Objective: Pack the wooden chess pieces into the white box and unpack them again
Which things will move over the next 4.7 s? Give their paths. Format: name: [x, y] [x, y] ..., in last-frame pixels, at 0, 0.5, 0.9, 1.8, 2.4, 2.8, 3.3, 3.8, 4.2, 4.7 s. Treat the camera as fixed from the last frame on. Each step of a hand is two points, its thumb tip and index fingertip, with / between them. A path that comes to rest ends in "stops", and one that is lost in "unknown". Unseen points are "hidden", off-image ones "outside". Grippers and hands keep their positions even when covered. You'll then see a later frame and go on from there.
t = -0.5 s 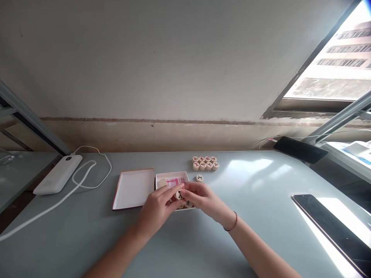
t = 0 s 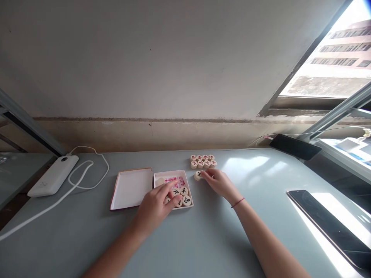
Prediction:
round wooden chess piece, black character: hidden hidden hidden [168, 193] [171, 192] [173, 190] [176, 189] [204, 170] stops
left hand: [180, 195]/[179, 184] [178, 194]/[178, 186] [175, 192]/[177, 190] [164, 191]/[168, 194] [166, 185]/[169, 181] [162, 187]/[164, 186] [175, 185]/[178, 187] [169, 182]/[171, 183] [170, 185]/[172, 185] [169, 187]/[172, 189]
right hand: [202, 172]/[210, 181] [200, 180]/[205, 182] [199, 175]/[202, 181] [186, 182]/[184, 189] [197, 178]/[199, 184] [207, 173]/[216, 182] [180, 194]/[174, 189] [202, 174]/[200, 168] [203, 176]/[203, 174] [202, 176]/[208, 179]

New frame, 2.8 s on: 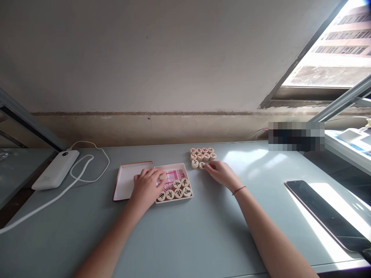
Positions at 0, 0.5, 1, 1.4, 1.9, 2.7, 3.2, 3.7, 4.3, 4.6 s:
round wooden chess piece, black character: [173, 182] [175, 180] [203, 162] stops
round wooden chess piece, black character: hidden hidden hidden hidden hidden [178, 177] [214, 163] hidden hidden hidden
round wooden chess piece, black character: [177, 184] [177, 184] [177, 184] [177, 184] [177, 184] [175, 179] [177, 181] [180, 183] [211, 161] [210, 162]
left hand: [162, 179]/[164, 178] [174, 177]/[177, 179] [168, 174]/[171, 175] [170, 177]/[172, 177] [169, 179]/[172, 181] [177, 181]/[177, 179] [171, 179]/[173, 175] [180, 188]/[180, 179] [177, 185]/[180, 179] [175, 184]/[180, 181]
right hand: [206, 166]/[214, 174] [179, 185]/[173, 180] [201, 166]/[199, 160] [202, 168]/[202, 166] [201, 168]/[207, 172] [184, 179]/[179, 182] [217, 163]/[218, 171] [204, 166]/[210, 175] [214, 158]/[216, 169] [212, 161]/[220, 171]

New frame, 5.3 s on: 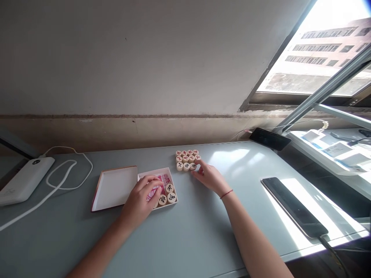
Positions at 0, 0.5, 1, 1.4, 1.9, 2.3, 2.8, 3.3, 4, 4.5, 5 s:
round wooden chess piece, black character: hidden hidden hidden [170, 181] [202, 164] [197, 165] [197, 165] hidden hidden hidden hidden
round wooden chess piece, black character: [169, 188] [169, 188] [171, 188] [167, 183] [158, 178] [168, 183] [202, 162] [199, 163] stops
left hand: [158, 189]/[163, 187] [155, 188]/[159, 185] [171, 189]/[170, 194] [169, 184]/[169, 183] [160, 180]/[158, 175] [169, 188]/[169, 180] [170, 187]/[174, 180] [185, 171]/[181, 157] [182, 167]/[179, 155] [148, 203]/[149, 203] [154, 208]/[147, 205]
right hand: [194, 173]/[194, 167] [192, 169]/[193, 166] [176, 184]/[173, 184] [172, 188]/[167, 185] [204, 162]/[204, 164] [181, 173]/[181, 178] [202, 158]/[202, 165] [204, 162]/[202, 169] [205, 162]/[202, 164] [171, 184]/[178, 195] [170, 184]/[174, 194]

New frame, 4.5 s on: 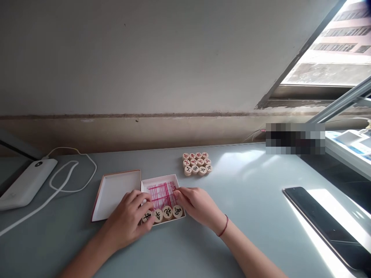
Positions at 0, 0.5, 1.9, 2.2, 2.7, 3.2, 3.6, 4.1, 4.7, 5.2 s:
round wooden chess piece, black character: [147, 217] [147, 219] [165, 207] [186, 185] [187, 181] stops
round wooden chess piece, black character: hidden hidden hidden hidden hidden hidden hidden [167, 214] [195, 184] hidden
round wooden chess piece, black character: [158, 215] [158, 215] hidden hidden hidden [157, 214] [158, 212] [162, 214] [162, 212] [190, 187]
left hand: [152, 214]/[153, 212] [158, 221]/[151, 216] [165, 209]/[169, 192] [171, 223]/[173, 206] [165, 217]/[174, 207] [161, 221]/[157, 212] [159, 217]/[163, 210] [168, 220]/[169, 206] [168, 217]/[166, 205] [174, 222]/[174, 203]
right hand: [177, 192]/[186, 206] [177, 193]/[181, 204] [173, 209]/[165, 203] [190, 189]/[190, 187] [190, 185]/[192, 184] [172, 200]/[177, 207] [172, 199]/[179, 208] [170, 210]/[174, 219] [197, 180]/[208, 189] [188, 188]/[199, 199]

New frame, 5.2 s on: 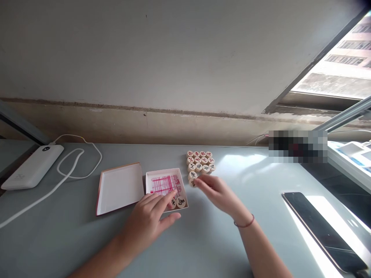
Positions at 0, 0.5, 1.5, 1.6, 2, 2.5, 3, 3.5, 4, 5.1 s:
round wooden chess piece, black character: [195, 182] [199, 179] [198, 175] stops
round wooden chess piece, black character: hidden hidden hidden [174, 203] [175, 200] [207, 177] hidden hidden hidden hidden
round wooden chess piece, black character: [172, 203] [172, 203] [173, 207] [173, 206] [173, 203] [173, 202] [172, 202] [207, 178] stops
left hand: [178, 213]/[179, 195] [171, 206]/[176, 198] [173, 209]/[174, 208] [173, 207]/[175, 207] [174, 206]/[177, 202] [165, 199]/[172, 197] [173, 207]/[175, 197] [172, 207]/[177, 197] [170, 206]/[179, 207] [182, 208]/[183, 207]
right hand: [193, 183]/[202, 194] [200, 180]/[212, 189] [184, 192]/[180, 193] [185, 191]/[181, 191] [183, 205]/[179, 204] [211, 178]/[213, 185] [194, 184]/[201, 190] [206, 178]/[208, 187] [210, 181]/[216, 186] [188, 194]/[189, 194]

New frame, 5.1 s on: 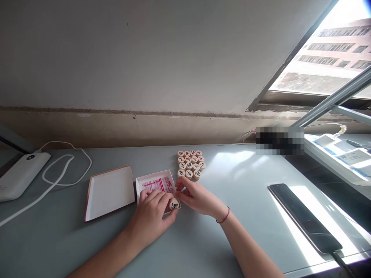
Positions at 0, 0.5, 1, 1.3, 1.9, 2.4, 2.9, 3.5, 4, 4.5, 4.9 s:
round wooden chess piece, black character: hidden [171, 193] [206, 174] [203, 173] [203, 173] hidden hidden hidden hidden hidden hidden
round wooden chess piece, black character: [174, 205] [167, 198] [159, 188] [162, 191] [172, 197] [205, 172] [203, 173] stops
folded white chessboard sheet with red lines: [158, 186] [158, 186] [158, 186] [158, 186] [158, 186] [158, 186] [158, 186] [142, 194] [145, 195] [185, 203] [186, 200]
left hand: [173, 207]/[173, 207] [167, 200]/[169, 196] [156, 191]/[161, 183] [160, 194]/[163, 186] [168, 199]/[167, 199] [166, 209]/[171, 210] [155, 204]/[159, 205] [141, 215]/[144, 215] [142, 215]/[144, 215] [141, 215]/[143, 220] [142, 215]/[145, 217]
right hand: [179, 193]/[179, 193] [174, 198]/[175, 200] [208, 172]/[212, 180] [205, 172]/[216, 180] [174, 199]/[178, 202] [208, 172]/[212, 179] [196, 170]/[201, 179] [160, 184]/[155, 180] [159, 185]/[158, 187] [197, 190]/[197, 190] [194, 204]/[192, 192]

